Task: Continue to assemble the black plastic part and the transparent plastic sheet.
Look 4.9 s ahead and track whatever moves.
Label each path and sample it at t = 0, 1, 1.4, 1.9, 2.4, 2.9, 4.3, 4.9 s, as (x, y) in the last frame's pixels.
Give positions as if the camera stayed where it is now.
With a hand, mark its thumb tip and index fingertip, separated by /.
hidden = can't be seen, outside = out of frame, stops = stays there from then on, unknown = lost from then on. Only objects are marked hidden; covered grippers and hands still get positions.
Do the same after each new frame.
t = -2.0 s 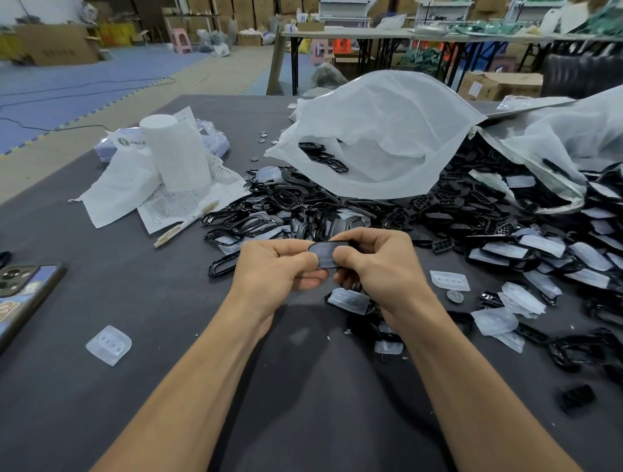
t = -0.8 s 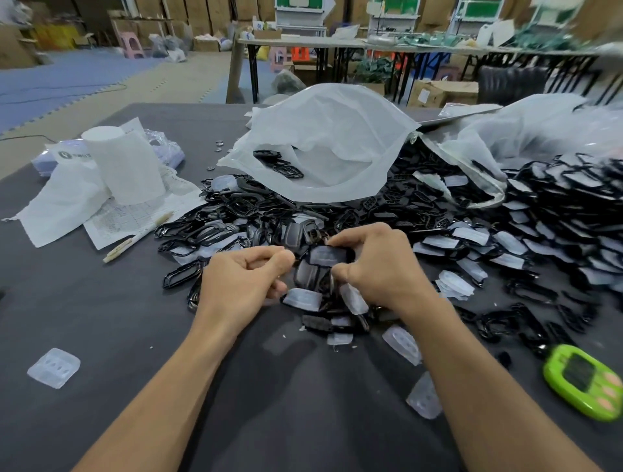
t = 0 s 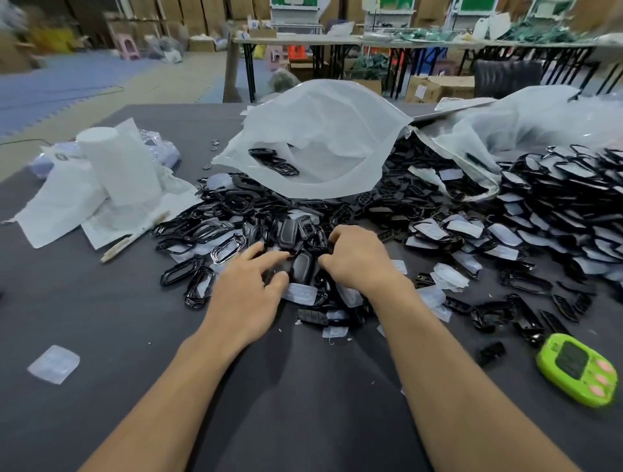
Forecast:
black plastic key fob frame: hidden (263, 242) (259, 253) (268, 256) (262, 250) (248, 239) (282, 272) (285, 274)
black plastic button insert: hidden hidden hidden hidden (280, 240) (285, 240) (270, 260) (272, 262)
left hand: (282, 273)/(289, 250) (262, 246)/(268, 245) (258, 252)/(258, 235) (271, 262)/(276, 249) (262, 266)/(269, 247) (251, 250)/(249, 235) (285, 275)/(288, 246) (290, 278)/(291, 250)
right hand: (323, 256)/(330, 247) (293, 244)/(292, 256) (329, 247)/(320, 245) (358, 232)/(350, 228) (292, 239)/(286, 239) (288, 252)/(284, 240) (270, 256)/(279, 261) (273, 262)/(283, 267)

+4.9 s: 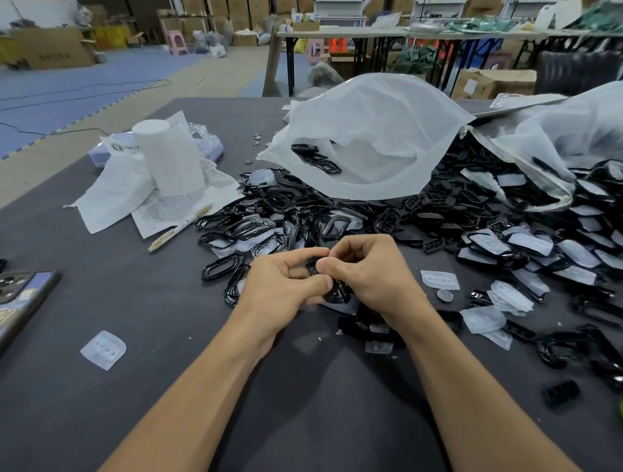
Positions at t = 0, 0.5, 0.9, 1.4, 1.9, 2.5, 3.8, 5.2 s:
black plastic key fob frame: (328, 278) (300, 250) (320, 260) (322, 256) (314, 257) (208, 235) (294, 246) (317, 250)
black plastic button insert: (315, 265) (300, 250) (321, 262) (322, 254) (315, 253) (208, 235) (294, 244) hidden
translucent plastic pad: hidden hidden hidden hidden hidden (262, 277) (317, 249) (315, 250)
left hand: (333, 284)/(336, 255) (312, 264)/(298, 241) (314, 267)/(322, 259) (321, 275)/(333, 265) (314, 268)/(326, 256) (213, 240)/(209, 224) (293, 257)/(297, 235) (315, 263)/(326, 238)
right hand: (316, 265)/(327, 272) (314, 260)/(313, 257) (333, 247)/(324, 239) (323, 260)/(321, 245) (323, 257)/(318, 242) (280, 258)/(261, 260) (324, 236)/(321, 229) (319, 237)/(322, 243)

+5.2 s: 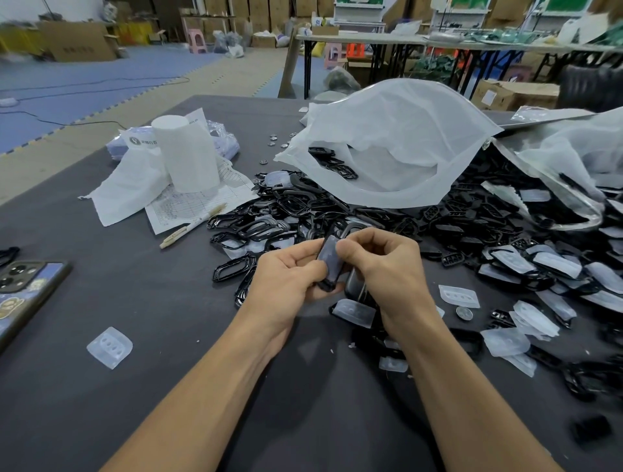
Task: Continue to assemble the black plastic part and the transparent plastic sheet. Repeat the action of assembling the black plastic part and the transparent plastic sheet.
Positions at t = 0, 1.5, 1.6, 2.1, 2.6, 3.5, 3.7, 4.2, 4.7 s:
black plastic key fob frame: (332, 258) (324, 266) (328, 267) (313, 253) (314, 255) hidden hidden hidden hidden
translucent plastic pad: (330, 258) (324, 260) (328, 261) (314, 251) (315, 254) hidden hidden hidden hidden
left hand: (328, 271)/(342, 246) (329, 278)/(334, 251) (330, 277)/(337, 252) (308, 255)/(320, 242) (315, 262)/(315, 255) (329, 282)/(341, 267) (325, 282)/(338, 267) (316, 270)/(334, 259) (346, 274)/(339, 242)
right hand: (335, 245)/(338, 251) (329, 265)/(329, 260) (333, 264)/(331, 257) (323, 268)/(325, 250) (326, 269)/(324, 246) (411, 267)/(406, 256) (375, 267)/(383, 260) (383, 248)/(376, 252) (349, 255)/(342, 256)

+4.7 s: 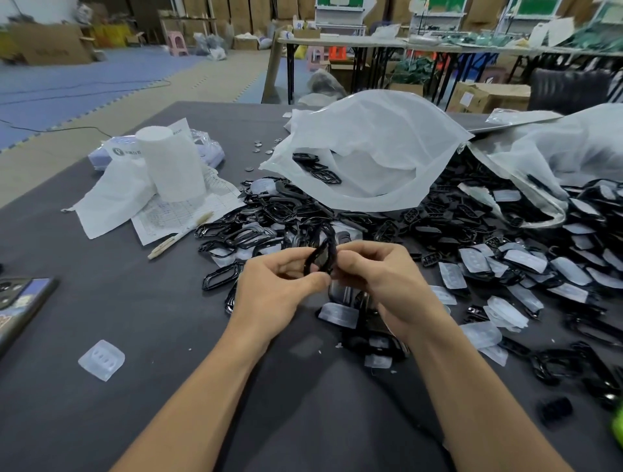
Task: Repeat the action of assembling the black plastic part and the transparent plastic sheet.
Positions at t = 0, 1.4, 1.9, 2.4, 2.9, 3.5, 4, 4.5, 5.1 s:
black plastic key fob frame: (322, 253) (319, 250) (324, 262) (329, 273) (332, 281) (330, 277) (318, 271) (311, 269) (268, 250)
black plastic button insert: hidden (340, 246) (357, 241) (352, 251) (330, 276) (328, 270) (317, 267) (311, 267) (268, 250)
left hand: (332, 278)/(324, 248) (304, 249)/(306, 237) (303, 253)/(304, 250) (314, 261)/(319, 257) (316, 259)/(326, 256) (322, 269)/(327, 259) (308, 262)/(313, 256) (309, 265)/(314, 252) (270, 249)/(276, 246)
right hand: (334, 259)/(328, 261) (343, 245)/(347, 250) (356, 251)/(357, 245) (356, 245)/(344, 248) (333, 271)/(328, 268) (330, 260)/(332, 269) (318, 267)/(320, 269) (317, 278)/(313, 275) (374, 243)/(362, 241)

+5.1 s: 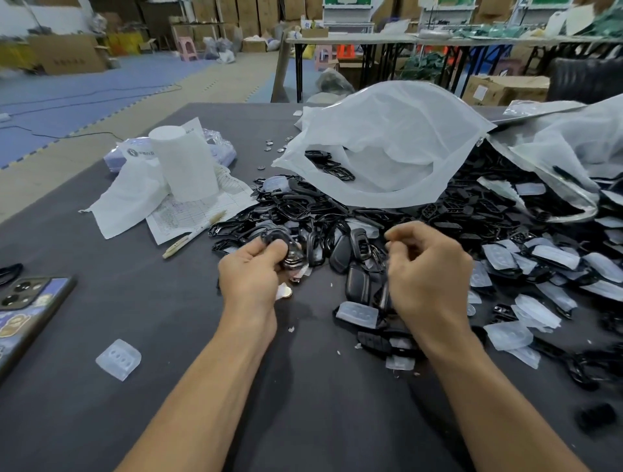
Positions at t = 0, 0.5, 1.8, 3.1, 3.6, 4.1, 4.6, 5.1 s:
black plastic key fob frame: (283, 247) (256, 241) (295, 253) (309, 257) (312, 263) (318, 258) (326, 260) (319, 252)
black plastic button insert: (283, 247) (256, 241) (295, 253) (309, 257) (312, 261) hidden hidden hidden
translucent plastic pad: hidden (293, 267) (319, 255) (332, 242) (326, 259) (319, 255) (325, 257) (317, 248)
left hand: (285, 247)/(291, 243) (262, 233)/(260, 237) (299, 248)/(306, 249) (309, 253)/(316, 234) (321, 251)/(319, 238) (321, 260)/(325, 233) (324, 262)/(332, 241) (315, 255)/(322, 236)
right hand: (394, 238)/(381, 237) (330, 276)/(320, 260) (326, 229)/(333, 249) (322, 250)/(320, 243) (320, 258)/(330, 252) (315, 246)/(320, 242) (322, 244)/(329, 248) (319, 253)/(327, 248)

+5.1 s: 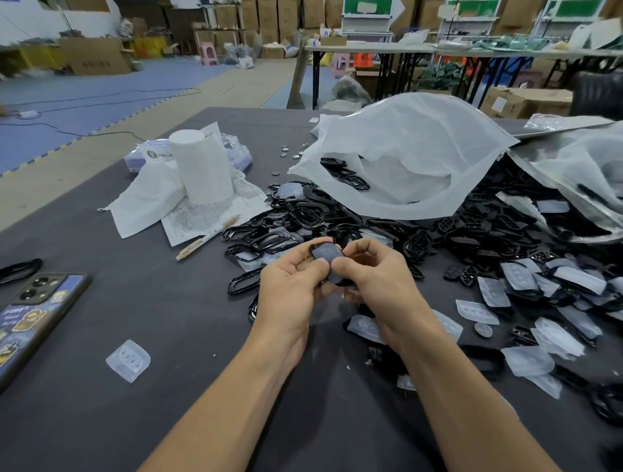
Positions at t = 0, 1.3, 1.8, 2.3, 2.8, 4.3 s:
translucent plastic pad: (329, 259) (332, 270) (331, 267) (336, 272) stops
left hand: (326, 266)/(335, 247) (318, 281)/(331, 263) (322, 265)/(332, 266) (325, 275)/(338, 273) (325, 277)/(338, 273) (319, 273)/(338, 266)
right hand: (331, 264)/(339, 260) (334, 266)/(333, 258) (333, 265)/(329, 255) (342, 267)/(330, 260) (352, 269)/(338, 257) (351, 269)/(332, 263)

